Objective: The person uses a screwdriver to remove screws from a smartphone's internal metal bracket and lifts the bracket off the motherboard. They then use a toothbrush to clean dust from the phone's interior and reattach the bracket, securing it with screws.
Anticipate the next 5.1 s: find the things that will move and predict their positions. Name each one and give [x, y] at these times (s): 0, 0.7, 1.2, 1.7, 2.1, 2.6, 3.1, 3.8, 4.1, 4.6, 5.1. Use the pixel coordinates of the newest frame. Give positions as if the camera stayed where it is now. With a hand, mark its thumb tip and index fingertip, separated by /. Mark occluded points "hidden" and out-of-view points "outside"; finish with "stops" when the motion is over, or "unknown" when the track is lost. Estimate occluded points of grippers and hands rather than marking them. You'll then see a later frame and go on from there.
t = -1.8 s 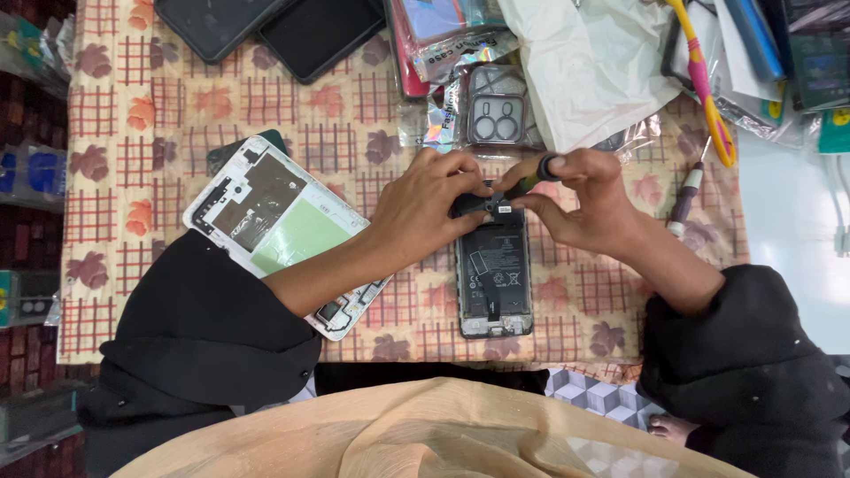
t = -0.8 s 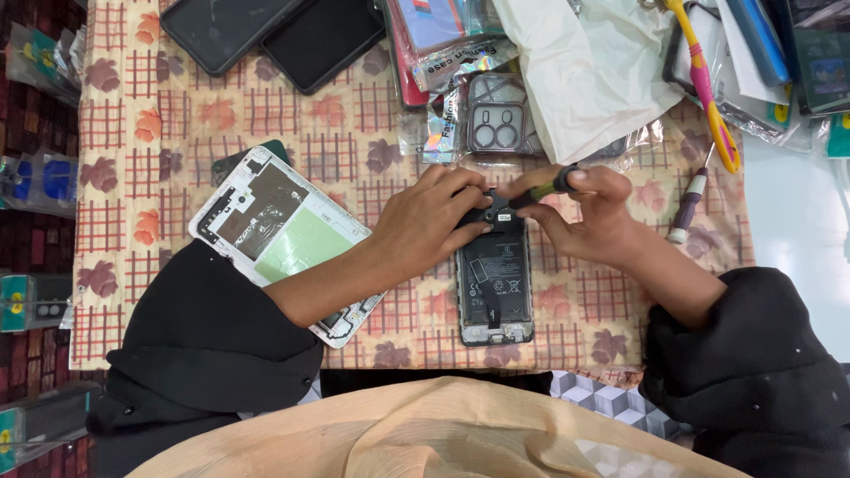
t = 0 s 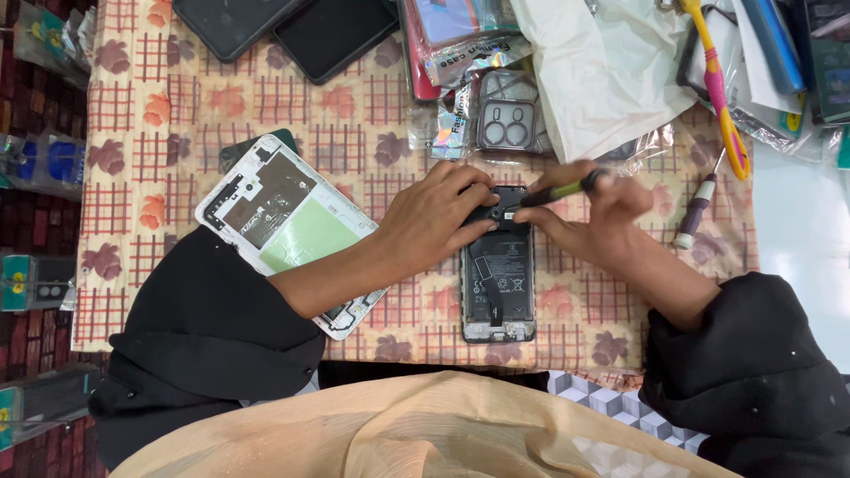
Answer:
green and black screwdriver: [560, 191] [547, 190] [551, 196] [544, 176] [547, 187] [550, 188] [554, 176] [552, 176] [558, 184] [544, 193] [551, 185]
left hand: [489, 230]/[489, 201] [491, 231]/[489, 204] [491, 230]/[492, 201] [489, 231]/[493, 203] [485, 231]/[495, 204] [481, 230]/[496, 198] [478, 231]/[494, 195] [467, 224]/[489, 190] [478, 228]/[493, 192] [471, 238]/[492, 199] [451, 236]/[492, 191]
right hand: [515, 203]/[573, 152] [536, 209]/[575, 189] [519, 211]/[584, 176] [535, 219]/[570, 170] [534, 207]/[583, 172] [536, 202]/[581, 171] [530, 207]/[587, 162] [543, 194]/[591, 173] [535, 202]/[590, 176] [534, 206]/[574, 186] [545, 201]/[586, 180]

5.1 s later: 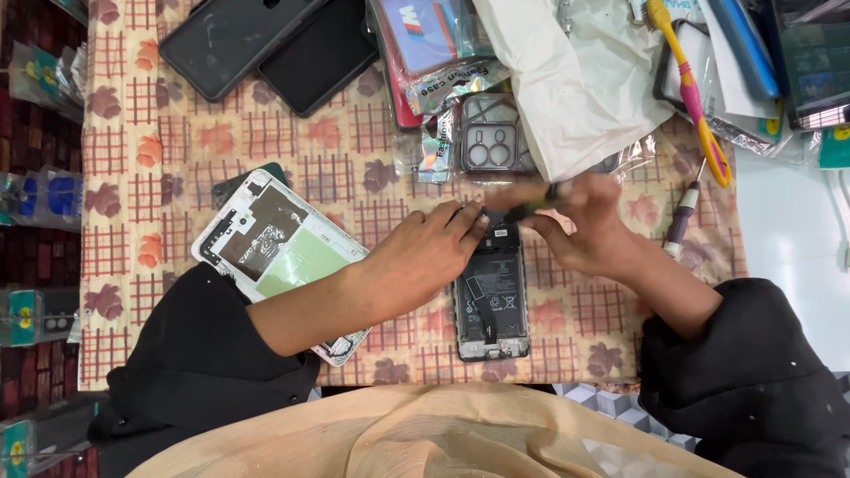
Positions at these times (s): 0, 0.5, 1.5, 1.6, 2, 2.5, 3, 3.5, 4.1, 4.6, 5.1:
green and black screwdriver: [533, 206] [514, 219] [526, 204] [538, 207] [559, 204] [557, 220] [541, 229] [545, 198] [549, 210] [545, 215] [542, 213]
left hand: [440, 257]/[477, 212] [427, 266]/[475, 210] [445, 267]/[472, 213] [440, 265]/[475, 211] [477, 253]/[478, 184] [459, 222]/[471, 204] [481, 264]/[468, 219] [478, 256]/[471, 213] stops
right hand: [529, 220]/[563, 201] [498, 229]/[531, 212] [510, 222]/[553, 190] [513, 225]/[571, 196] [531, 219]/[597, 193] [522, 234]/[588, 216] [527, 236]/[559, 220] [533, 214]/[572, 178] [524, 223]/[574, 197] [521, 226]/[568, 206] [517, 225]/[562, 200]

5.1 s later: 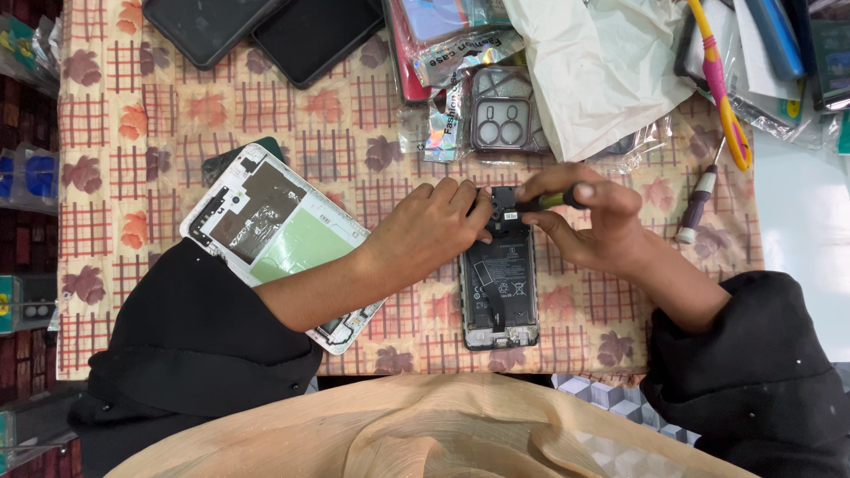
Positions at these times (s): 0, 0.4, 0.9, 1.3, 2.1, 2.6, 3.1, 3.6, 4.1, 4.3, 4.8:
green and black screwdriver: [550, 200] [542, 195] [542, 202] [549, 206] [548, 209] [541, 201] [533, 219] [548, 214] [549, 202] [541, 212] [551, 198]
right hand: [523, 213]/[574, 187] [530, 212]/[566, 188] [515, 223]/[570, 186] [515, 214]/[581, 194] [520, 215]/[576, 193] [537, 217]/[580, 191] [520, 254]/[558, 220] [520, 224]/[582, 205] [534, 211]/[588, 183] [515, 231]/[573, 201] [522, 213]/[587, 180]

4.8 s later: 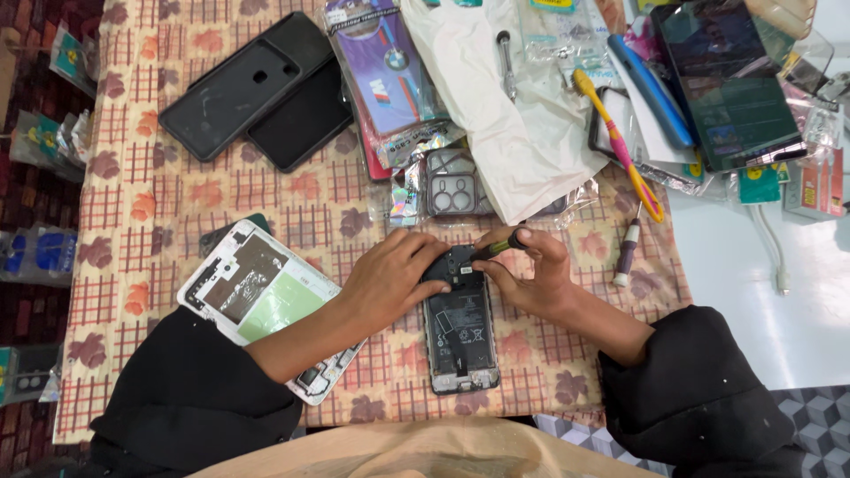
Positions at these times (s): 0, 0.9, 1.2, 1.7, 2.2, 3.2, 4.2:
green and black screwdriver: [497, 247] [505, 239] [531, 203] [503, 227] [527, 211] [513, 250] [520, 314]
black motherboard bracket: [453, 268] [460, 260] [462, 261] [445, 269] [420, 278] [344, 264] [316, 252]
left hand: [446, 290]/[443, 246] [429, 280]/[450, 256] [427, 272]/[450, 248] [450, 298]/[442, 251] [446, 294]/[446, 245] [372, 257]/[377, 220] [424, 317]/[445, 271]
right hand: [478, 261]/[519, 230] [490, 256]/[528, 225] [521, 214]/[579, 161] [492, 237]/[541, 183] [511, 220]/[580, 177] [483, 272]/[539, 223] [501, 304]/[492, 301]

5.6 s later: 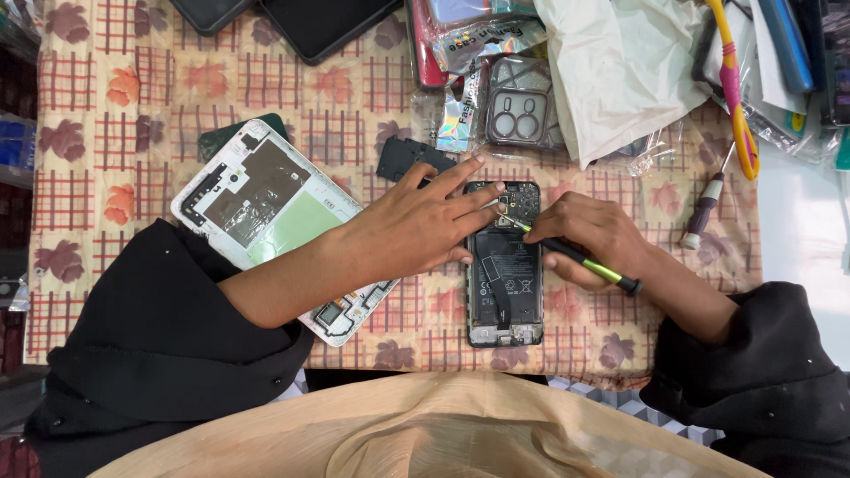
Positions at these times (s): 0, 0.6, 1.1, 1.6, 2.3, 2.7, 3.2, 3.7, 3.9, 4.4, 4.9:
green and black screwdriver: [575, 255] [563, 246] [580, 250] [594, 216] [511, 162] [509, 187] [506, 190] [507, 186] [508, 182] [479, 187] [475, 197]
black motherboard bracket: [413, 161] [413, 161] [413, 161] [421, 194] [432, 194] [426, 194] stops
left hand: [466, 262]/[493, 211] [463, 264]/[489, 209] [411, 224]/[437, 142] [430, 201]/[431, 162] [427, 200]/[415, 187] [428, 199]/[419, 187] [430, 200]/[417, 190] [430, 200]/[416, 189] [429, 202]/[419, 184] [428, 200]/[418, 186] [421, 183]/[423, 177]
right hand: [547, 254]/[541, 237] [533, 247]/[527, 242] [555, 239]/[549, 232] [554, 197]/[565, 190] [476, 174]/[532, 100] [469, 190]/[507, 151] [468, 194]/[504, 155] [465, 188]/[522, 152] [471, 180]/[565, 147] [447, 193]/[493, 178] [448, 196]/[490, 194]

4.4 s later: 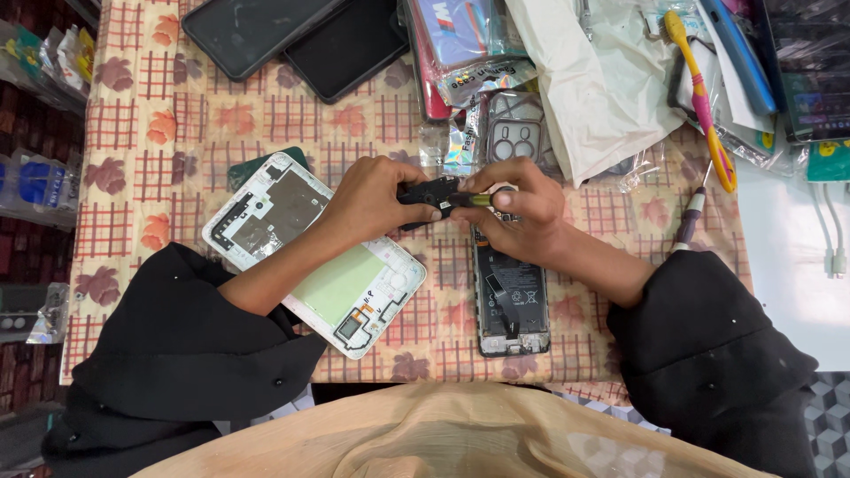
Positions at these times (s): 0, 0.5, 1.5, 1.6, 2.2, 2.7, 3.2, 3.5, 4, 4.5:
green and black screwdriver: [479, 199] [476, 208] [495, 179] [487, 191] [484, 202] [477, 199] [493, 201] [473, 209] [472, 207] [479, 201]
left hand: [433, 216]/[424, 204] [426, 201]/[428, 196] [431, 198]/[434, 187] [430, 199]/[434, 188] [429, 199]/[431, 194] stops
right hand: [451, 207]/[491, 188] [452, 210]/[489, 202] [468, 198]/[522, 173] [464, 203]/[523, 176] [466, 206]/[506, 195] [468, 203]/[506, 194] [470, 205]/[519, 196] [457, 217]/[499, 209] [456, 207]/[485, 205] [463, 207]/[498, 202]

